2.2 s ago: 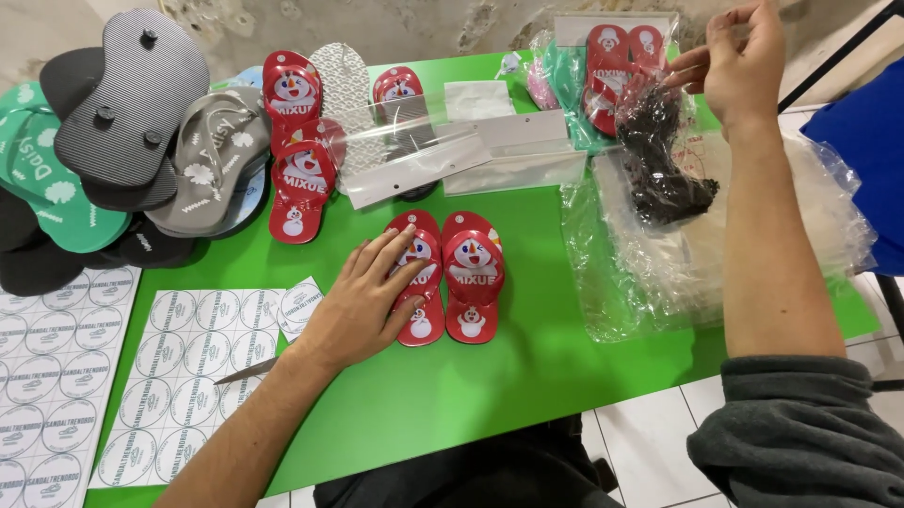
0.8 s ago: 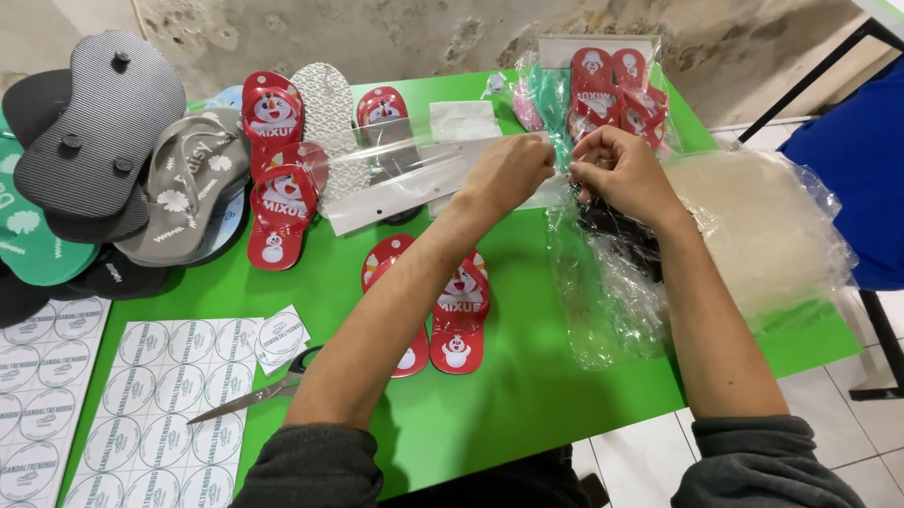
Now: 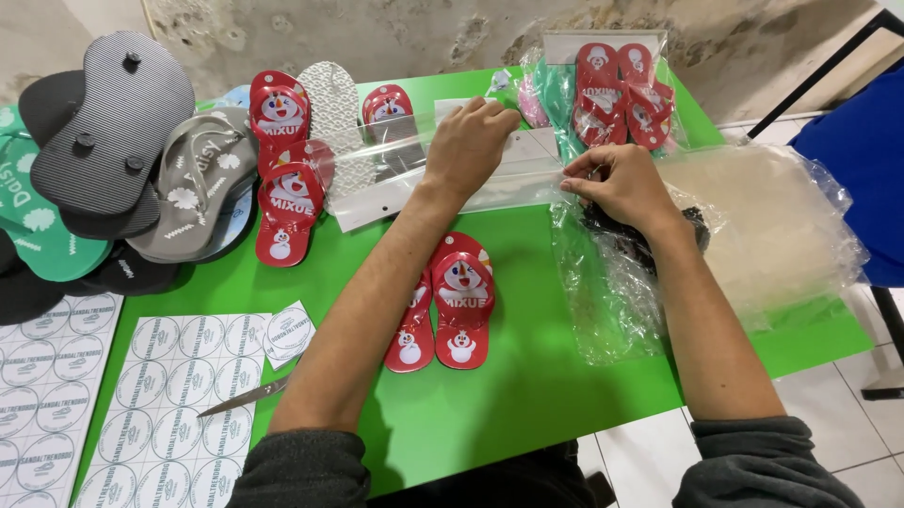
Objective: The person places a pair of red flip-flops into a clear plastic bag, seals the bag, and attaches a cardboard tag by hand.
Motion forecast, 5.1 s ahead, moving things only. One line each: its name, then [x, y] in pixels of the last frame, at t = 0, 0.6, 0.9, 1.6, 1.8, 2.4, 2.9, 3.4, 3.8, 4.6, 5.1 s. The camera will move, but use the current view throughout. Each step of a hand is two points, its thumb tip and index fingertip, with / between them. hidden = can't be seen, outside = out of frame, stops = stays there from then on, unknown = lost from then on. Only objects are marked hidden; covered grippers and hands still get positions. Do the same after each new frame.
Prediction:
clear bag of black string fasteners: [636, 233] [642, 236] [644, 237] [671, 229] stops
thin black string fastener: hidden hidden hidden hidden [515, 252] [462, 264] [492, 272] [484, 277] [481, 280] hidden hidden
left hand: [509, 125]/[513, 128] [508, 98]/[508, 106] [500, 103]/[504, 112] [463, 216]/[471, 216] [455, 244]/[465, 241] [414, 274]/[416, 268] [412, 290]/[405, 290] [413, 289]/[410, 282] [416, 288]/[411, 279] [420, 285]/[410, 284] [412, 284]/[403, 283]
right hand: [569, 186]/[568, 175] [565, 194]/[567, 185] [573, 190]/[574, 183] [600, 145]/[604, 143] [514, 208]/[510, 200] [484, 261]/[484, 255] [495, 279]/[512, 275] [488, 274]/[502, 272] [488, 276]/[499, 273] [465, 290]/[469, 281] [456, 295]/[453, 293]

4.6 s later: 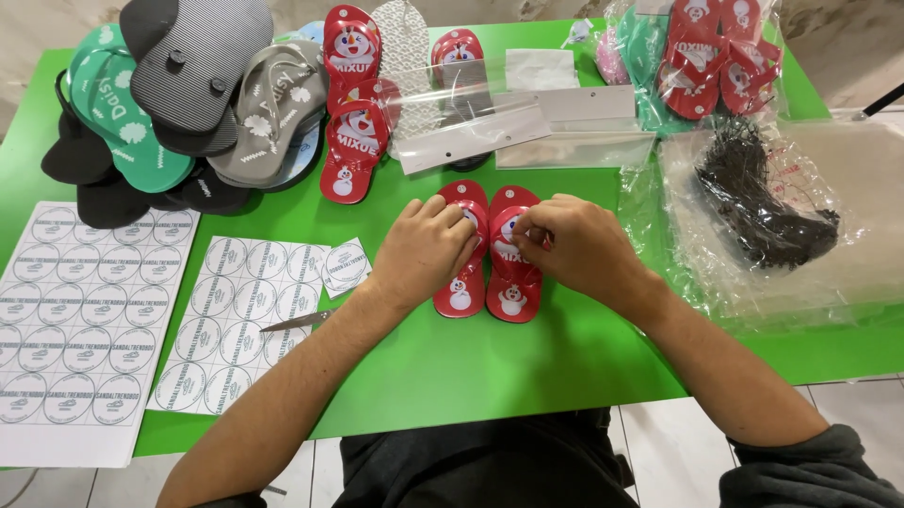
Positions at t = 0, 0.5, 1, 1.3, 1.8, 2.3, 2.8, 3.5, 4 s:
left hand: [476, 237]/[465, 235] [468, 234]/[459, 232] [476, 259]/[474, 255] [488, 254]/[490, 253] [486, 240]/[493, 227] [486, 243]/[486, 238] stops
right hand: [522, 245]/[526, 237] [513, 249]/[511, 245] [518, 264]/[508, 261] [499, 264]/[501, 258] [503, 242]/[505, 227] [500, 242]/[506, 228] [498, 245]/[500, 236] stops

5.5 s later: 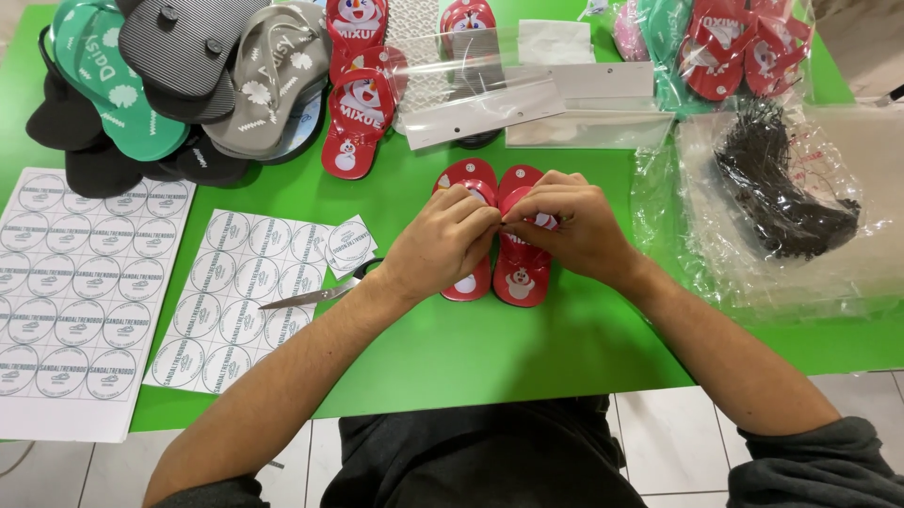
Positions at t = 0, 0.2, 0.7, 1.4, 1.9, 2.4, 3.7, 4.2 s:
red Mixue flip-flop: [466, 233] [467, 233] [470, 234] [465, 231] [469, 233] [484, 243] stops
red Mixue flip-flop: [524, 237] [523, 237] [527, 237] [528, 238] [530, 239] [543, 238] stops
clear plastic bag with white header: [475, 89] [475, 89] [475, 89] [475, 89] [490, 100] [504, 126] [513, 137] [513, 137]
left hand: [495, 223]/[498, 222] [493, 218]/[497, 217] [483, 243]/[493, 232] [428, 166]/[433, 143] [451, 182]/[448, 154] [453, 190]/[444, 180] [488, 321]/[492, 295] [489, 329]/[495, 296]
right hand: [505, 224]/[508, 223] [507, 224]/[509, 217] [531, 197]/[529, 189] [531, 193]/[529, 182] [506, 223]/[497, 211] [507, 224]/[512, 216] [516, 226]/[519, 212] [516, 226]/[517, 214]

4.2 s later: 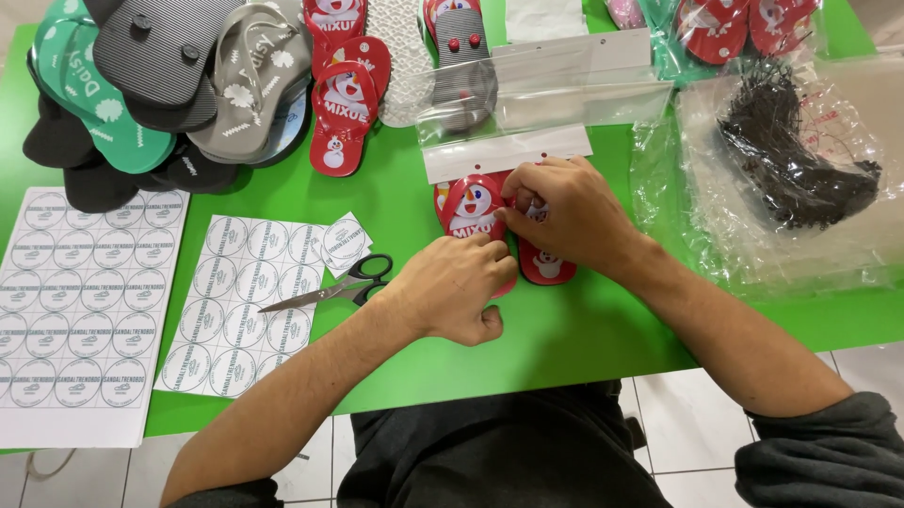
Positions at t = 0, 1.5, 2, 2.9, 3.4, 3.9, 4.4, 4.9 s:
left hand: [487, 318]/[492, 284] [473, 307]/[464, 290] [493, 303]/[470, 294] [474, 306]/[468, 291] [473, 308]/[465, 291] [488, 305]/[469, 292] [487, 306]/[470, 293] [465, 303]/[464, 290]
right hand: [509, 212]/[509, 199] [494, 295]/[519, 276] [510, 270]/[533, 258] [518, 290]/[518, 273] [502, 302]/[519, 268] [503, 301]/[525, 269] [507, 290]/[517, 273] [519, 288]/[518, 271]

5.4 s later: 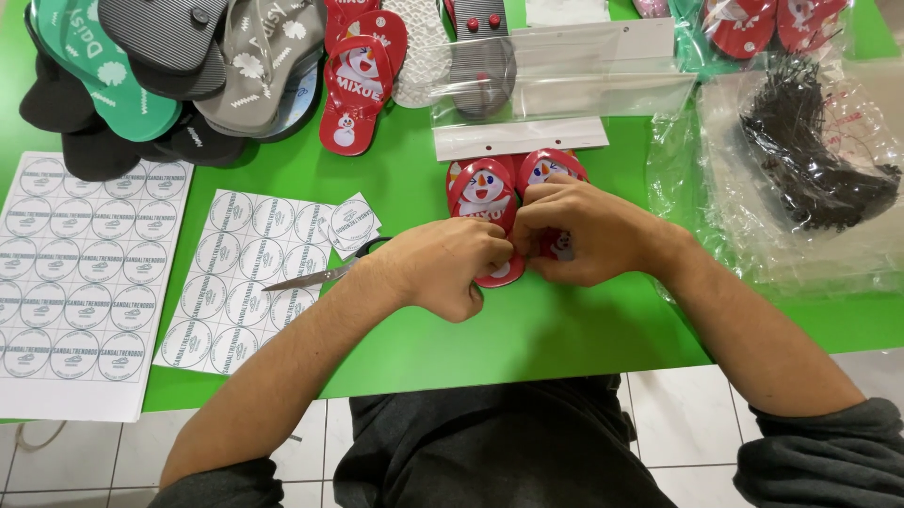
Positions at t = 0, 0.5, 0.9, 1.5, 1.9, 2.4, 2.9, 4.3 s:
red Mixue flip-flop: [484, 216] [486, 218] [484, 220] [485, 230] [488, 231] [488, 234] [488, 235] [575, 301]
red Mixue flip-flop: [552, 207] [557, 209] [556, 208] [551, 226] [552, 227] [552, 231] [549, 231] [594, 249]
clear plastic bag with white header: [517, 100] [517, 100] [519, 99] [522, 112] [522, 114] [523, 114] [526, 121] [526, 139]
left hand: [469, 289]/[474, 275] [475, 188]/[461, 193] [475, 188]/[440, 189] [489, 230]/[442, 208] [484, 213]/[448, 207] [455, 180]/[456, 158] [460, 182]/[463, 170] [470, 191]/[467, 173]
right hand: [531, 265]/[530, 256] [545, 177]/[551, 179] [556, 168]/[568, 159] [563, 200]/[575, 181] [569, 199]/[579, 179] [537, 206]/[555, 195] [507, 207]/[532, 195] [566, 251]/[562, 237]

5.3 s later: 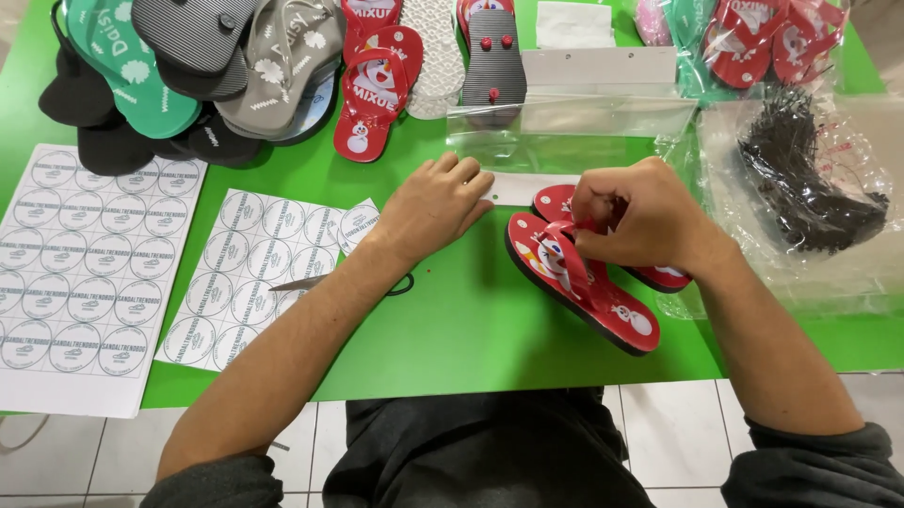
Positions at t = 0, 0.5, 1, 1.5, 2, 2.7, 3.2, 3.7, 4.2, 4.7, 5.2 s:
red Mixue flip-flop: [581, 284] [577, 288] [580, 291] [573, 292] [550, 305] stops
red Mixue flip-flop: [612, 238] [608, 240] [608, 239] [597, 241] [574, 251] stops
clear plastic bag with white header: [534, 155] [529, 157] [525, 157] [526, 150] [526, 149] [523, 144] [518, 138] [525, 131] [526, 122] [523, 151] [507, 169]
left hand: [488, 201]/[483, 185] [496, 205]/[487, 191] [490, 198]/[482, 188] [486, 170]/[478, 178] [495, 206]/[484, 185] [481, 174]/[483, 171] [490, 169]/[498, 155] [479, 176]/[520, 134] [472, 170]/[492, 118] [502, 203]/[537, 131] [429, 108]/[377, 44]
right hand: [581, 236]/[588, 221] [569, 244]/[580, 227] [570, 245]/[578, 231] [565, 247]/[572, 238] [547, 270]/[546, 261] [562, 183]/[563, 175] [572, 153]/[566, 152] [576, 163]/[576, 124] [574, 174]/[570, 103] [594, 175]/[563, 112] [592, 184]/[555, 128]

